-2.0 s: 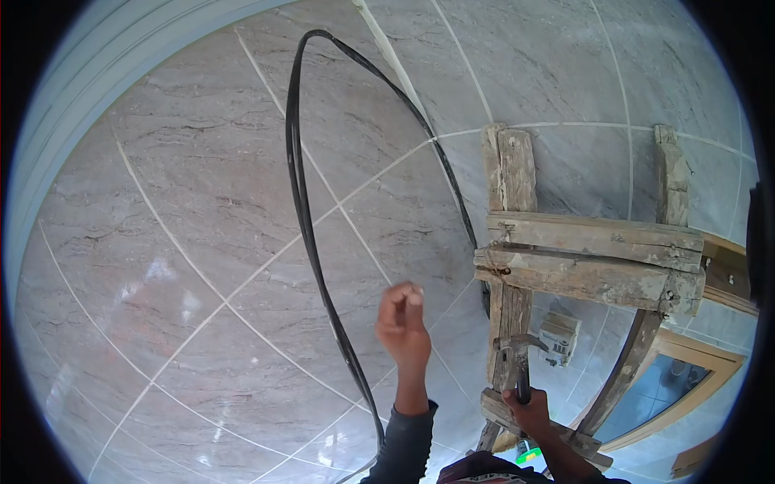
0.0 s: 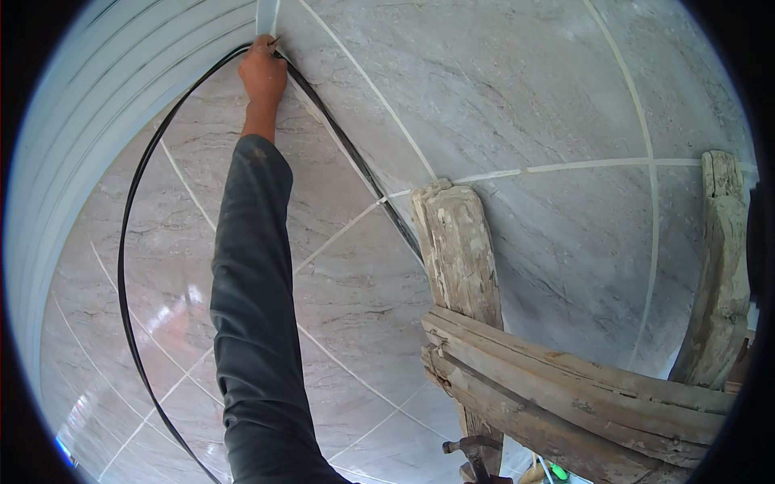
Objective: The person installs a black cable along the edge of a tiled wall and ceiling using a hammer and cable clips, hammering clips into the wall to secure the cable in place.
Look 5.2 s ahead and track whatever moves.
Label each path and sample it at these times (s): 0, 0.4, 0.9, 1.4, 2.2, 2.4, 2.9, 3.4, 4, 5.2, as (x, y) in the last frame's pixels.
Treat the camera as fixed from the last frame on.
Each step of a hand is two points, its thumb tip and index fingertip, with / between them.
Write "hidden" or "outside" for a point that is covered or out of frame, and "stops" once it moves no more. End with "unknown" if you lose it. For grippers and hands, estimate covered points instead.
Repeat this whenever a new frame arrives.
claw hammer: (480, 467) (475, 467) (479, 466) (484, 466) (443, 409) (334, 206) (312, 91) (306, 82) stops
black cable: (144, 160) (151, 144) (150, 152) (164, 161) (190, 162) (198, 163) (186, 161) (167, 152) stops
right hand: outside (461, 482)/(468, 479) outside/(469, 480) (465, 482)/(470, 479) (413, 438)/(436, 433) (310, 268)/(345, 276) (307, 107)/(337, 108) (303, 103)/(333, 96) (315, 115)/(328, 101) (316, 122)/(328, 107)

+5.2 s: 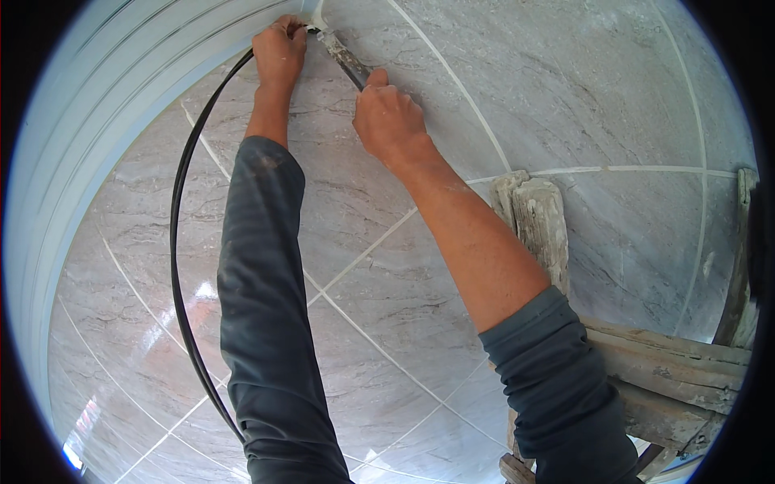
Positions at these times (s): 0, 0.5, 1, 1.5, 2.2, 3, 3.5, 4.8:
claw hammer: (354, 65) (348, 66) (367, 68) (360, 65) (365, 68) (368, 50) (358, 38) (353, 34)
black cable: (193, 140) (191, 139) (172, 141) (172, 140) (175, 146) (179, 148) stops
small white cable clip: (308, 28) (305, 27) (308, 24) (309, 27) (318, 30) (325, 37) stops
left hand: (304, 27)/(299, 21) (305, 25)/(299, 22) (309, 24)/(305, 16) (307, 26)/(302, 18) (315, 28)/(313, 20) (322, 33)/(321, 26) (318, 33)/(319, 25) (314, 23)/(317, 13)
right hand: (366, 107)/(379, 92) (362, 108)/(376, 92) (363, 92)/(388, 95) (354, 89)/(380, 92) (361, 94)/(386, 95) (359, 72)/(385, 79) (356, 58)/(382, 68) (348, 54)/(371, 59)

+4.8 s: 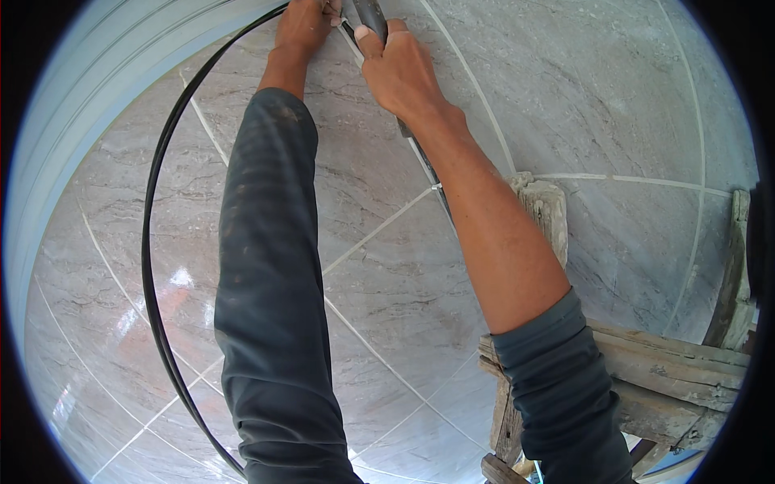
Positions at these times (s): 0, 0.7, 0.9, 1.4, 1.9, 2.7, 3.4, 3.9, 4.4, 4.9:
left hand: (330, 5)/outside (321, 4)/outside (326, 2)/outside (330, 10)/(333, 6) stops
right hand: (366, 37)/(386, 46) (371, 20)/(393, 36) (379, 25)/(401, 44) (375, 40)/(393, 55) stops

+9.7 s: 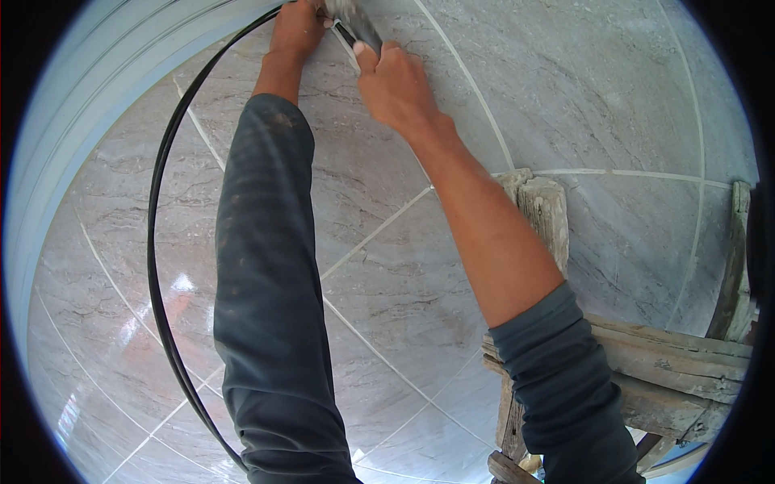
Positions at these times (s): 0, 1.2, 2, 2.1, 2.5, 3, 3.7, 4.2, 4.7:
left hand: (323, 18)/(323, 12) (325, 18)/(324, 10) (324, 17)/(325, 10) (325, 18)/(324, 9) (316, 8)/(318, 12) outside (317, 4)/outside (318, 9)/outside (317, 13)/outside

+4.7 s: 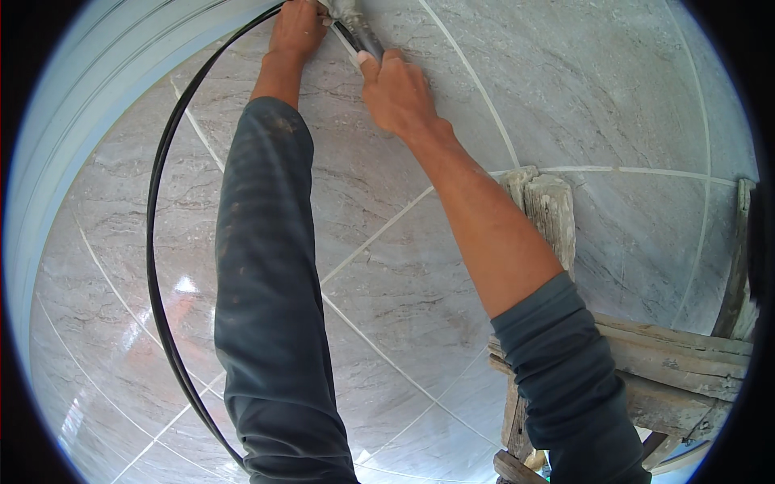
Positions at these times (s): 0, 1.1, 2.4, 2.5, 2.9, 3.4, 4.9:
left hand: (317, 11)/outside (315, 14)/outside (314, 17)/outside (314, 19)/outside (311, 22)/outside (313, 16)/outside (344, 34)/(316, 3)

